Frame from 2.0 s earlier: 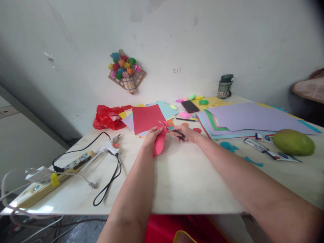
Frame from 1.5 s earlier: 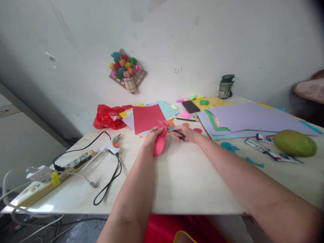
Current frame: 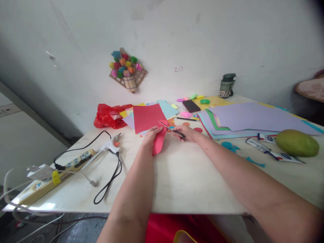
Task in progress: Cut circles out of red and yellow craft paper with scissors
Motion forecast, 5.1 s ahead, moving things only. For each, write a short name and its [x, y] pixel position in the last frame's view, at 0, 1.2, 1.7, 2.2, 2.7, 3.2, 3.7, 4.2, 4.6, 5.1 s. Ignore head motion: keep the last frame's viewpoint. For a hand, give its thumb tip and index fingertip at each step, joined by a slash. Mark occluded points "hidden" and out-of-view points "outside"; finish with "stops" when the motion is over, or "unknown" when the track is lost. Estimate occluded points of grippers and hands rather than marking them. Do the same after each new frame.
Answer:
small piece of red paper: [159, 141] [156, 140] [157, 140] [156, 140] [157, 140] [157, 138] [158, 123] [161, 124] [164, 123] [166, 124]
left hand: [164, 127]/[161, 130] [163, 128]/[162, 131] [163, 128]/[162, 131] [163, 128]/[163, 131] [164, 128]/[163, 131] [157, 126]/[161, 128] [161, 126]/[162, 122] [163, 124]/[163, 126] stops

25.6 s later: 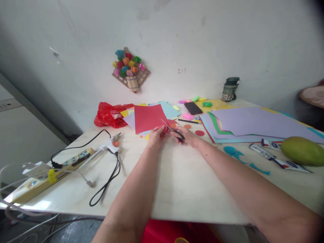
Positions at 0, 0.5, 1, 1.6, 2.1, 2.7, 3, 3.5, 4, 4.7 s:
small piece of red paper: [167, 127] [167, 126] [168, 126] [170, 123] [170, 121] [170, 119] [173, 119] [172, 119] [170, 120] [173, 125]

